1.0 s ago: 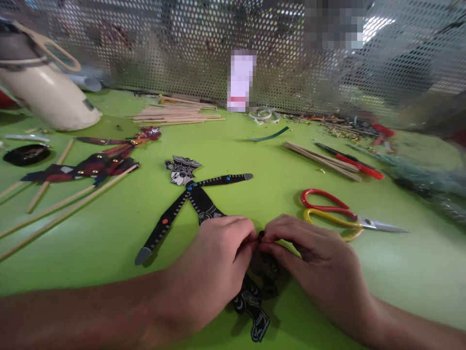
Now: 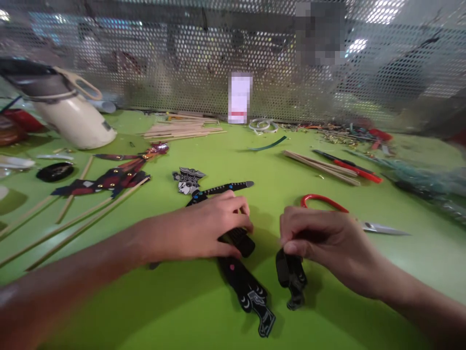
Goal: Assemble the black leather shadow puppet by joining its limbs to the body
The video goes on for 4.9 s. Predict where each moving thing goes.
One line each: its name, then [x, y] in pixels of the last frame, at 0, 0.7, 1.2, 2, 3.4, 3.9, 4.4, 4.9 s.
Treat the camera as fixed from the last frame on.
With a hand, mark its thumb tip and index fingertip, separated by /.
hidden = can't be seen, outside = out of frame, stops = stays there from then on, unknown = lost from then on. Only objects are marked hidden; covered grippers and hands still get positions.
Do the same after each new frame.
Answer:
black leather shadow puppet: [229, 240] [239, 251] [237, 252] [240, 252] [233, 248] [234, 253] [242, 255] [247, 254]
black puppet lower leg piece with boot: [291, 275] [280, 264] [282, 261] [283, 256] [282, 258] [282, 245] [285, 241] [286, 243]
left hand: [243, 246]/[247, 234] [246, 237]/[257, 233] [247, 238]/[264, 234] [251, 237]/[267, 231] [254, 237]/[267, 231] [257, 241]/[268, 231] [260, 238]/[261, 239] [260, 237]/[261, 243]
right hand: [281, 245]/[284, 248] [271, 242]/[266, 246] [265, 242]/[262, 230] [264, 243]/[254, 233] [259, 237]/[253, 241] [260, 234]/[259, 236] [267, 240]/[261, 232] [266, 243]/[255, 245]

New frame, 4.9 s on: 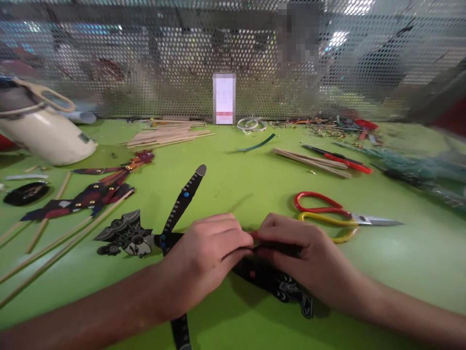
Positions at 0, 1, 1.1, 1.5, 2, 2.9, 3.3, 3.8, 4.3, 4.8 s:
black leather shadow puppet: [240, 266] [236, 259] [236, 259] [236, 258] [236, 259] [235, 258] [232, 264] [231, 274] [227, 266] [226, 232]
black puppet lower leg piece with boot: [280, 250] [281, 240] [281, 241] [282, 241] [282, 242] [282, 241] [283, 236] [282, 255] [285, 235] [279, 238]
left hand: [253, 247]/[254, 253] [250, 240]/[255, 243] [248, 240]/[255, 244] [249, 240]/[255, 244] [250, 241]/[255, 245] [248, 240]/[259, 230] [253, 243]/[260, 232] [249, 251]/[256, 249] [254, 245]/[258, 243] [222, 198]/[232, 194]
right hand: [261, 251]/[249, 255] [263, 246]/[253, 241] [263, 245]/[253, 241] [265, 246]/[255, 241] [265, 246]/[257, 240] [262, 247]/[255, 250] [260, 239]/[254, 239] [262, 252]/[260, 258] [267, 236]/[263, 221] [276, 225]/[267, 210]

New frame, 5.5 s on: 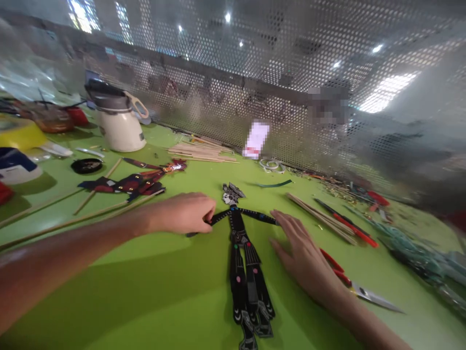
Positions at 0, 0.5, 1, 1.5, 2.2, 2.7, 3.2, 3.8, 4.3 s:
black leather shadow puppet: [242, 248] [225, 255] [221, 235] [241, 247] [250, 252] [236, 237] [221, 227] [233, 258] [237, 258]
black puppet lower leg piece with boot: [262, 297] [227, 309] [197, 284] [238, 308] [262, 305] [229, 275] [200, 250] [207, 292] [217, 295]
left hand: [211, 229]/[206, 224] [206, 226]/[209, 214] [221, 203]/[222, 200] [234, 230]/[225, 228] [222, 229]/[224, 219] [223, 202]/[220, 199] [227, 200]/[227, 194] [238, 223]/[241, 222] [250, 227]/[243, 226]
right hand: [275, 243]/[274, 216] [261, 229]/[261, 222] [259, 233]/[259, 233] [261, 231]/[261, 228] [277, 217]/[280, 221] [281, 215]/[282, 216] [263, 230]/[263, 226] [256, 221]/[246, 214] [265, 219]/[261, 218]

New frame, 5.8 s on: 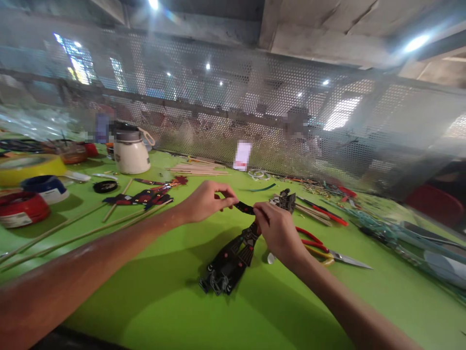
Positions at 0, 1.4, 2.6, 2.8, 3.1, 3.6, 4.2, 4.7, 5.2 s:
black leather shadow puppet: [242, 248] [232, 245] [234, 248] [235, 248] [237, 251] [236, 262] [230, 245] [240, 269] [234, 245]
black puppet lower leg piece with boot: [228, 278] [205, 264] [199, 267] [200, 267] [202, 267] [205, 293] [197, 266] [214, 305] [205, 267]
left hand: [240, 203]/[237, 205] [239, 208]/[235, 211] [236, 215]/[243, 216] [238, 213]/[245, 213] [240, 220]/[240, 220] [237, 212]/[244, 204] [241, 207]/[237, 212] [241, 223]/[236, 228] [242, 205]/[238, 210]
right hand: [256, 209]/[252, 213] [256, 215]/[254, 218] [253, 221]/[250, 228] [255, 223]/[250, 227] [261, 230]/[252, 231] [255, 227]/[252, 233] [249, 217]/[250, 224] [250, 228]/[252, 238] [251, 213]/[252, 223]

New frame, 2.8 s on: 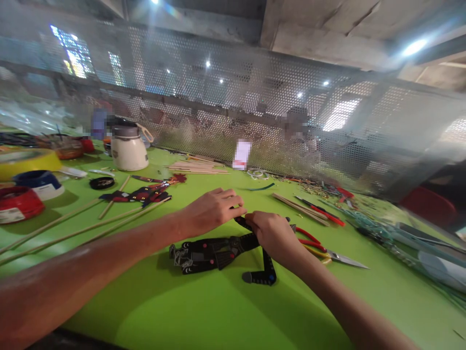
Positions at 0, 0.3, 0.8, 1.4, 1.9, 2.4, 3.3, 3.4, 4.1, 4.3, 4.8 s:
black leather shadow puppet: [233, 247] [234, 250] [234, 261] [228, 244] [237, 268] [232, 244] [233, 270] [232, 268] [234, 242] [234, 242] [226, 248]
black puppet lower leg piece with boot: [197, 265] [199, 266] [202, 292] [194, 264] [211, 304] [202, 266] [204, 313] [201, 310] [206, 262] [205, 263] [192, 272]
left hand: [236, 212]/[244, 212] [238, 219]/[238, 219] [235, 211]/[243, 203] [240, 206]/[235, 211] [239, 222]/[234, 227] [240, 204]/[236, 209] [243, 223]/[237, 223] [244, 224]/[238, 223] [239, 213]/[233, 216] [240, 210]/[234, 214] [244, 221]/[241, 221]
right hand: [253, 222]/[248, 227] [258, 229]/[250, 231] [253, 226]/[250, 232] [247, 217]/[248, 223] [248, 227]/[250, 237] [249, 212]/[250, 222] [245, 228]/[245, 238] [245, 228]/[244, 238] [255, 211]/[256, 222] [255, 210]/[256, 221] [250, 213]/[252, 224]

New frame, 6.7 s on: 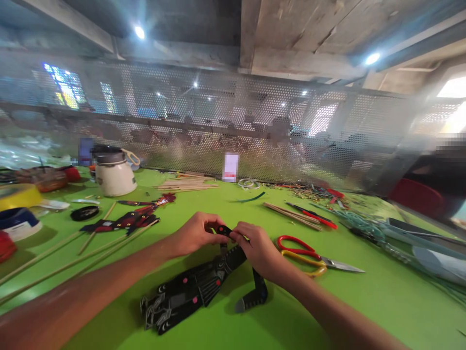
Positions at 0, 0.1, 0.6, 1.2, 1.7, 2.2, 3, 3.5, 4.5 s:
black leather shadow puppet: [215, 272] [216, 271] [217, 288] [217, 271] [228, 261] [223, 254] [224, 253] [213, 245] [221, 264]
black puppet lower leg piece with boot: [176, 314] [181, 309] [188, 333] [181, 304] [197, 291] [192, 287] [192, 280] [187, 273] [225, 307]
left hand: [230, 241]/[227, 234] [227, 237]/[223, 231] [227, 233]/[225, 225] [231, 247]/[230, 237] [226, 229]/[224, 226] [226, 224]/[232, 221] [228, 223]/[228, 220] [216, 220]/[212, 221] [222, 233]/[226, 235]
right hand: [233, 232]/[236, 245] [234, 231]/[237, 244] [226, 248]/[230, 255] [235, 230]/[236, 241] [240, 230]/[243, 238] [243, 229]/[237, 226] [243, 227]/[236, 225] [256, 220]/[248, 219] [248, 231]/[241, 227]

